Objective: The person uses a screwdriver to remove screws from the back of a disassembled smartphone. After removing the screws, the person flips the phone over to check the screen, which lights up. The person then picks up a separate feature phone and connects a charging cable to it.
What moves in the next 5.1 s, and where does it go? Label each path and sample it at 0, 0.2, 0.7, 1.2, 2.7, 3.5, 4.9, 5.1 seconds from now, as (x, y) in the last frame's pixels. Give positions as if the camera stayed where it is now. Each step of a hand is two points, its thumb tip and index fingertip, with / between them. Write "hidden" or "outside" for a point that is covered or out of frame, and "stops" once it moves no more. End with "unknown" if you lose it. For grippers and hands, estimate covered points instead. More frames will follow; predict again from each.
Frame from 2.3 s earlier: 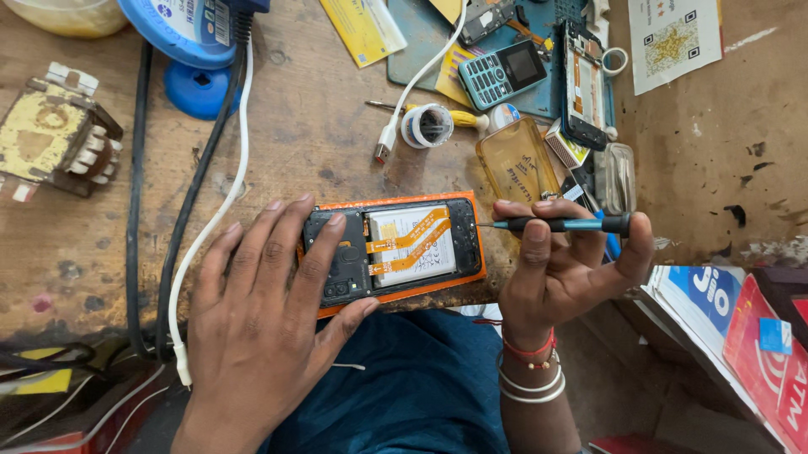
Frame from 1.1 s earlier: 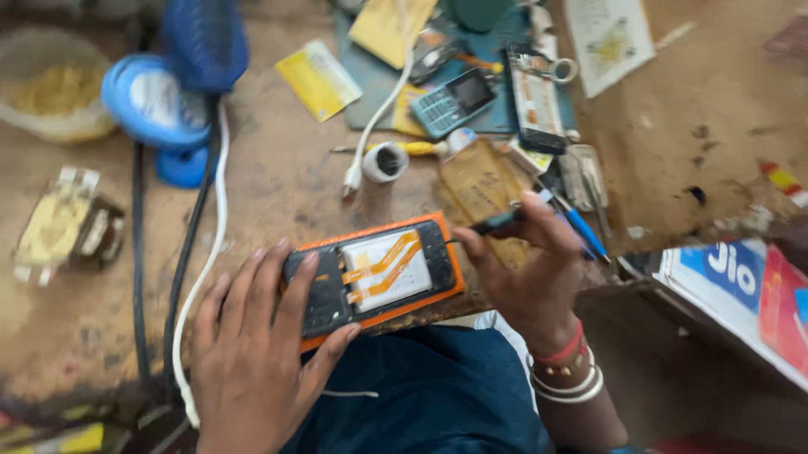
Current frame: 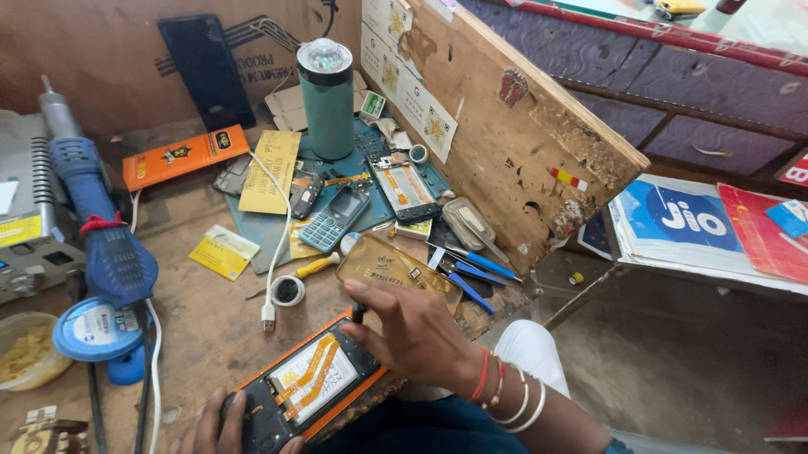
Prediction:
black and teal precision screwdriver: (359, 311) (359, 314) (352, 315) (357, 314) (435, 262) (451, 288) (433, 360) (429, 362)
left hand: (303, 422)/(239, 382) (299, 434)/(238, 392) (299, 447)/(239, 401) (300, 447)/(241, 399) (308, 447)/(248, 399) (309, 440)/(238, 395) (317, 435)/(229, 389) (318, 437)/(230, 388)
right hand: (351, 331)/(354, 285) (351, 336)/(353, 290) (351, 340)/(351, 292) (358, 334)/(361, 281) (429, 269)/(433, 197) (441, 294)/(443, 239) (411, 346)/(400, 283) (409, 349)/(393, 286)

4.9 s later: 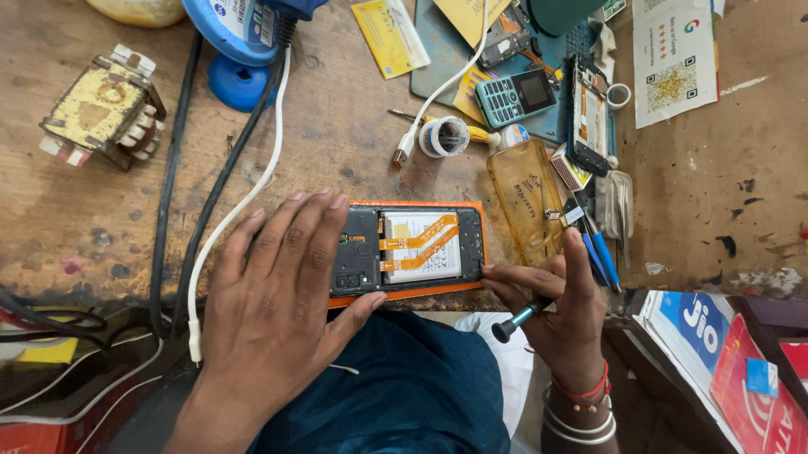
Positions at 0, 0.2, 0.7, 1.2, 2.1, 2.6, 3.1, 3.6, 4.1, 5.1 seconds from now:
black and teal precision screwdriver: (528, 313) (526, 313) (525, 314) (595, 278) (567, 287) (554, 279) (554, 280) (542, 267) (544, 277) (533, 279)
left hand: (381, 302)/(334, 199) (382, 304)/(336, 198) (381, 305)/(336, 200) (378, 303)/(337, 202) (376, 303)/(337, 206) (376, 302)/(338, 207) (373, 300)/(336, 204) (373, 301)/(332, 206) (369, 300)/(328, 205) (364, 298)/(325, 205)
right hand: (490, 279)/(576, 226) (490, 281)/(573, 224) (489, 281)/(572, 229) (561, 280)/(668, 283) (546, 276)/(644, 294) (528, 279)/(618, 285) (523, 284)/(614, 279) (507, 284)/(601, 264) (505, 290)/(602, 270) (502, 287)/(596, 274)

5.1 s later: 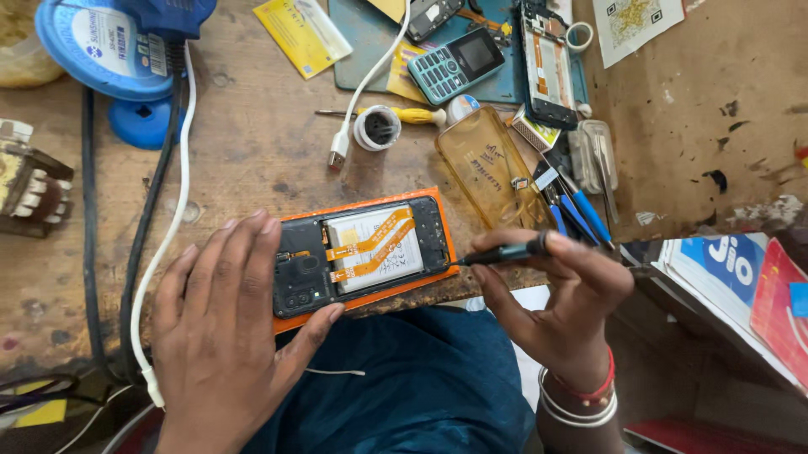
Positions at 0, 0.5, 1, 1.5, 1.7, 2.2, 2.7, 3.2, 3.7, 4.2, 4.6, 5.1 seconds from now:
black smartphone with back cover removed: (361, 252) (359, 256) (361, 256) (358, 252) (357, 250) (354, 256) (354, 257) (356, 256) (357, 255) (341, 250) (347, 241) (357, 240)
black and teal precision screwdriver: (502, 253) (581, 214) (543, 196) (533, 196) (527, 193) (566, 192) (529, 199) (542, 187) (525, 194) (512, 191) (502, 179) (529, 178)
left hand: (333, 305)/(267, 221) (329, 308)/(262, 224) (331, 310)/(264, 225) (337, 307)/(243, 219) (341, 308)/(234, 219) (332, 313)/(241, 226) (330, 314)/(246, 224) (331, 314)/(252, 223) (332, 309)/(256, 220) (310, 270)/(246, 206) (324, 273)/(254, 199) (333, 291)/(248, 210)
right hand: (477, 266)/(561, 238) (552, 214)/(635, 161) (526, 196)/(583, 125) (533, 202)/(577, 116) (525, 199)/(567, 118) (541, 184)/(617, 117) (528, 201)/(562, 127) (521, 197)/(560, 115) (533, 208)/(516, 180) (521, 206)/(511, 184) (514, 196)/(502, 172) (521, 188)/(522, 161)

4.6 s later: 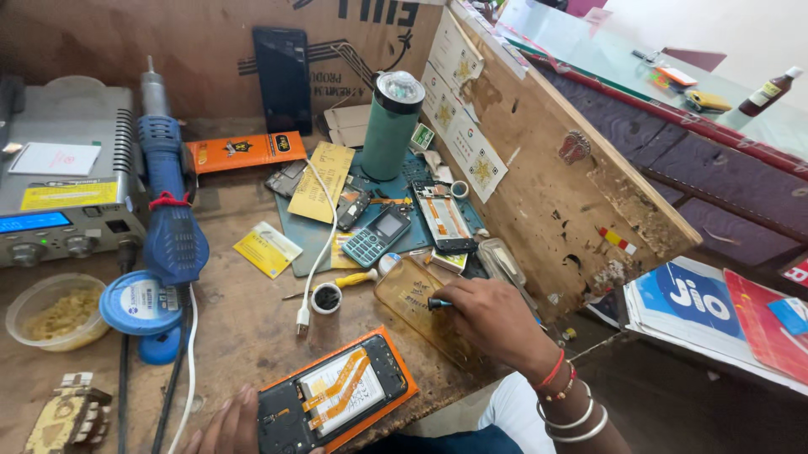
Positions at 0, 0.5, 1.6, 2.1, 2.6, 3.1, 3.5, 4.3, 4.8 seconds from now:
black smartphone with back cover removed: (331, 396) (332, 392) (304, 419) (312, 403) (307, 409) (307, 411) (305, 412) (296, 416) (300, 403)
black and teal precision screwdriver: (441, 304) (453, 300) (298, 370) (315, 324) (330, 348) (326, 351) (321, 350) (304, 367) (275, 355)
left hand: (316, 433)/(247, 382) (322, 447)/(240, 394) (345, 450)/(217, 399) (340, 449)/(220, 400) outside/(217, 406) outside/(218, 404) (344, 453)/(218, 405) (338, 449)/(220, 403) (333, 450)/(221, 404)
right hand: (455, 314)/(438, 299) (452, 308)/(442, 290) (302, 387)/(280, 373) (322, 344)/(294, 325) (326, 361)/(367, 315) (325, 364)/(360, 324) (322, 363)/(353, 327) (302, 380)/(319, 353) (278, 383)/(284, 334)

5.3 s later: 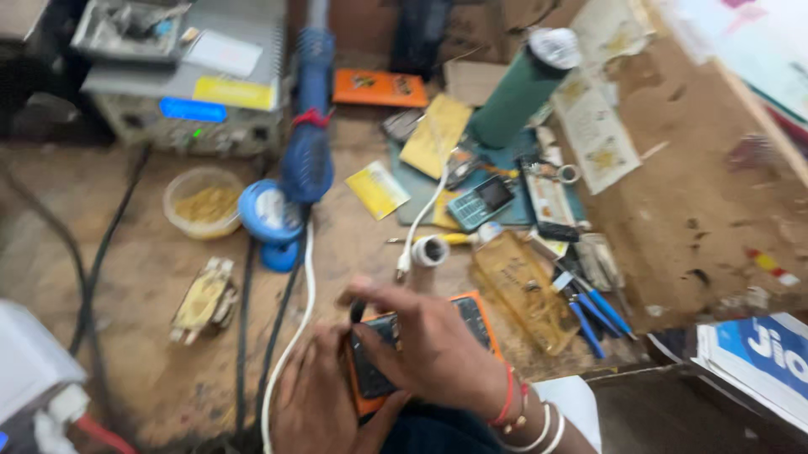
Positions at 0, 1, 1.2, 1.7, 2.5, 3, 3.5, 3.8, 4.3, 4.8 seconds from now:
black smartphone with back cover removed: (394, 349) (442, 330) (444, 328) (444, 325) (402, 349) (406, 348) (410, 342) (498, 334) (452, 360) (451, 362)
black and teal precision screwdriver: (357, 311) (359, 311) (360, 308) (359, 314) (608, 297) (584, 305) (595, 303) stops
left hand: (406, 397)/(325, 325) (371, 381)/(297, 316) (371, 381)/(294, 314) (369, 383)/(291, 315) (370, 395)/(296, 327) (379, 396)/(309, 320) (393, 391)/(315, 321) (388, 392)/(305, 326) (376, 398)/(312, 327) outside/(359, 366)
right hand: (355, 336)/(371, 281) (338, 327)/(360, 279) (339, 330)/(358, 276) (340, 332)/(357, 285) (607, 298)/(641, 296) (560, 316)/(579, 301) (432, 389)/(423, 327) (529, 380)/(480, 325) (516, 356)/(429, 343) (525, 368)/(423, 341)

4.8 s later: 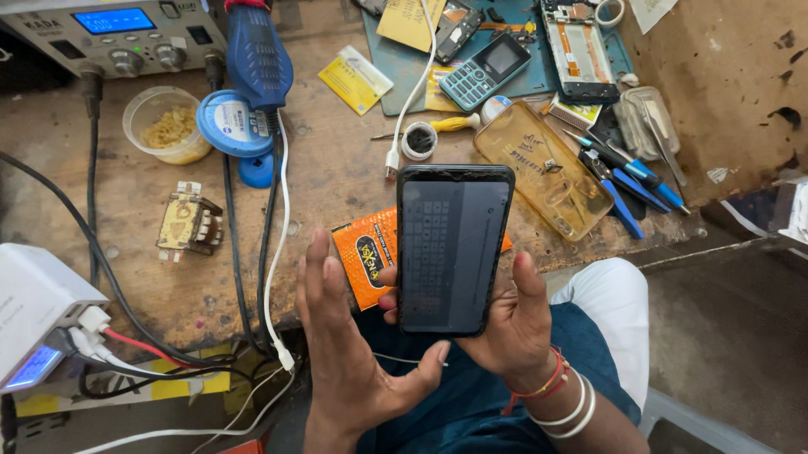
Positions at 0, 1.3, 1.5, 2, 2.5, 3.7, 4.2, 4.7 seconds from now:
black smartphone with back cover removed: (451, 250) (445, 259) (447, 255) (452, 263) (461, 263) (428, 292) (444, 260) (388, 298)
left hand: (440, 344)/(330, 260) (430, 354)/(321, 261) (422, 350)/(315, 258) (432, 342)/(347, 242) (426, 353)/(347, 242) (390, 308)/(333, 234) (414, 305)/(363, 222) (396, 346)/(306, 230)
right hand: (532, 247)/(420, 232) (515, 258)/(417, 243) (506, 265)/(425, 242) (516, 260)/(432, 243) (532, 257)/(431, 239) (448, 316)/(421, 286) (475, 303)/(460, 241) (435, 341)/(420, 280)

